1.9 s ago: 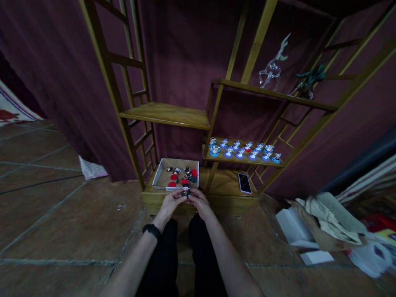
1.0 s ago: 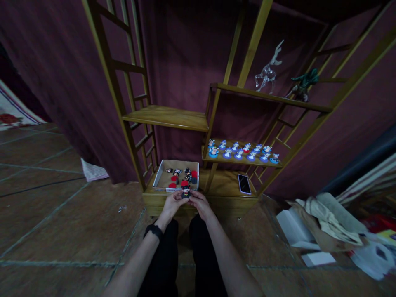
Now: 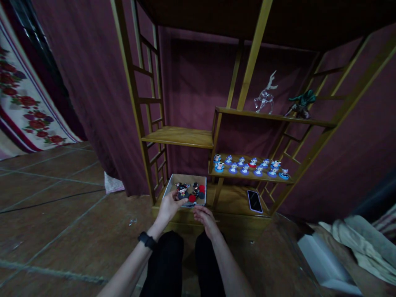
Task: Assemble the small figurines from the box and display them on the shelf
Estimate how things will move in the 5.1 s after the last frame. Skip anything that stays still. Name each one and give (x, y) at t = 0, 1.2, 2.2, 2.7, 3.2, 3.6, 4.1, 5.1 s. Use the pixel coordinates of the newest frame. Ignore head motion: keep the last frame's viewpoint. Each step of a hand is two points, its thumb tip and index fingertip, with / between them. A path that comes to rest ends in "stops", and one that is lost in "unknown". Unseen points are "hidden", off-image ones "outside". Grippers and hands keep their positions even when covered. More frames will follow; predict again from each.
black-haired doll figurine on a dark round base: (181, 194) (198, 211) (166, 163) (192, 127) (204, 131) stops
left hand: (187, 200)/(183, 195) (192, 218)/(196, 207) (172, 172)/(169, 167) (197, 133)/(194, 131) (210, 138)/(207, 135) (211, 137)/(210, 135) (207, 131)/(203, 124) (172, 185)/(172, 182)
right hand: (197, 210)/(196, 208) (194, 215)/(195, 207) (196, 212)/(195, 208) (199, 209)/(197, 207) (203, 207)/(201, 206) (205, 205)/(202, 205) (208, 206)/(206, 205) (187, 192)/(185, 193)

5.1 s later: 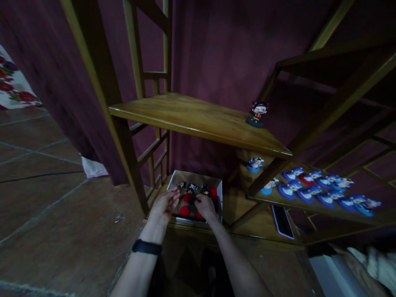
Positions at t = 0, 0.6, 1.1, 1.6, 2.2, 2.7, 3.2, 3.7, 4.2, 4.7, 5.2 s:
black-haired doll figurine with red hair ties: (181, 186) (181, 186) (181, 186) (192, 188) (206, 196) (204, 199) (201, 200) (201, 201) (203, 195) (202, 194) (200, 195)
dark round figurine base: hidden (170, 193) (165, 190) (169, 189) (195, 201) (196, 203) (194, 203) (194, 206) (196, 199) (197, 201) (196, 205)
left hand: (177, 194)/(177, 188) (170, 195)/(171, 189) (163, 191)/(165, 185) (167, 188)/(170, 185) (195, 195)/(195, 196) (198, 197)/(197, 198) (198, 196)/(197, 200) (199, 198)/(197, 201) (195, 196)/(193, 197) (198, 199)/(196, 198) (199, 200)/(193, 198)
right hand: (197, 202)/(193, 201) (200, 192)/(196, 190) (182, 187)/(181, 185) (193, 191)/(195, 186) (205, 199)/(205, 189) (205, 202)/(201, 194) (203, 202)/(197, 197) (203, 204)/(197, 196) (204, 202)/(206, 187) (200, 198)/(199, 196) (199, 200)/(201, 200)

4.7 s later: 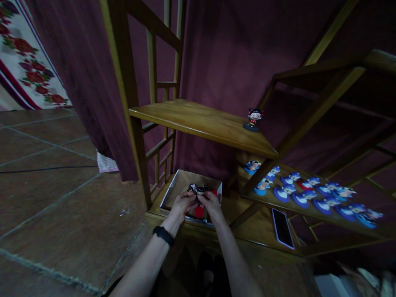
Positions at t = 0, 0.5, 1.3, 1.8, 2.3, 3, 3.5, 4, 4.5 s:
black-haired doll figurine with red hair ties: (201, 192) (199, 193) (197, 191) (200, 193) (200, 195) (206, 222) (228, 284) outside outside
dark round figurine base: (196, 199) (194, 202) (195, 200) (198, 202) (200, 212) (207, 238) outside outside outside
left hand: (197, 197)/(195, 196) (197, 197)/(193, 195) (196, 197)/(195, 194) (199, 199)/(196, 196) (200, 203)/(198, 198) (210, 247)/(206, 229) outside/(220, 285) outside outside
right hand: (199, 196)/(199, 194) (198, 198)/(200, 198) (198, 197)/(200, 196) (200, 198)/(202, 197) (203, 200)/(201, 199) (217, 243)/(213, 225) outside/(236, 278) outside outside

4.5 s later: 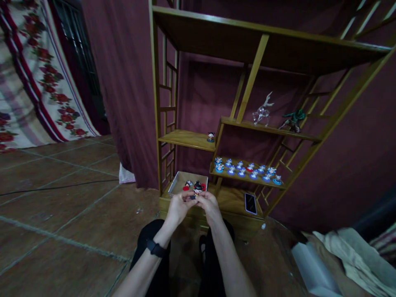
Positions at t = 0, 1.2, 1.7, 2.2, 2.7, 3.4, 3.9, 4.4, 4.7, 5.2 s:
black-haired doll figurine with red hair ties: (197, 191) (196, 181) (196, 183) (197, 181) (198, 182) (197, 179) (199, 179) (198, 176) (198, 173) (201, 173)
dark round figurine base: (192, 198) (195, 189) (195, 190) (195, 188) (196, 189) (196, 184) (197, 184) (197, 183) (197, 180) (198, 178)
left hand: (198, 202)/(195, 195) (195, 186)/(194, 184) (197, 186)/(196, 186) (195, 185)/(194, 183) (197, 186)/(196, 185) (198, 185)/(197, 181) (201, 187)/(198, 184) (199, 183)/(197, 179) (199, 181)/(197, 174) (203, 181)/(199, 172)
right hand: (196, 196)/(198, 196) (197, 187)/(198, 185) (197, 188)/(198, 187) (198, 186)/(199, 185) (196, 187)/(197, 185) (200, 183)/(200, 182) (199, 183)/(199, 185) (202, 180)/(200, 180) (203, 175)/(202, 173) (202, 173)/(200, 171)

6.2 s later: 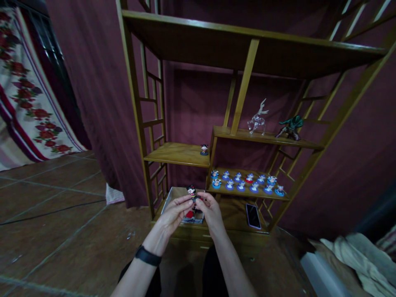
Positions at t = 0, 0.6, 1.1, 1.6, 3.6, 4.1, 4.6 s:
black-haired doll figurine with red hair ties: (191, 192) (191, 179) (194, 157) (200, 154) stops
dark round figurine base: (194, 200) (191, 185) (195, 164) (201, 160) stops
left hand: (193, 204)/(194, 196) (196, 188)/(191, 181) (199, 167)/(195, 161) (204, 162)/(200, 157) (206, 145)/(206, 144) (198, 156)/(197, 148) (205, 163)/(204, 152)
right hand: (198, 201)/(198, 194) (203, 203)/(200, 199) (203, 221)/(202, 220) (207, 231)/(206, 231) unknown

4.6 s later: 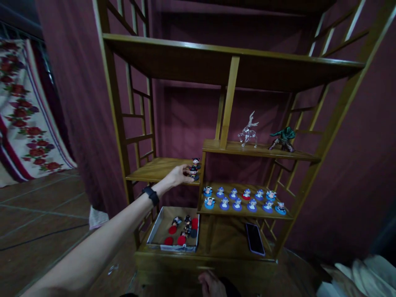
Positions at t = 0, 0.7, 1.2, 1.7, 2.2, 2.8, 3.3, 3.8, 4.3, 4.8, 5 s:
left hand: (195, 181)/(194, 168) (194, 181)/(194, 168) (196, 174)/(192, 176) (194, 178)/(192, 177) (190, 182)/(190, 177) (173, 211)/(173, 205) (166, 223)/(166, 219) (160, 220)/(161, 216) (158, 220)/(158, 216) stops

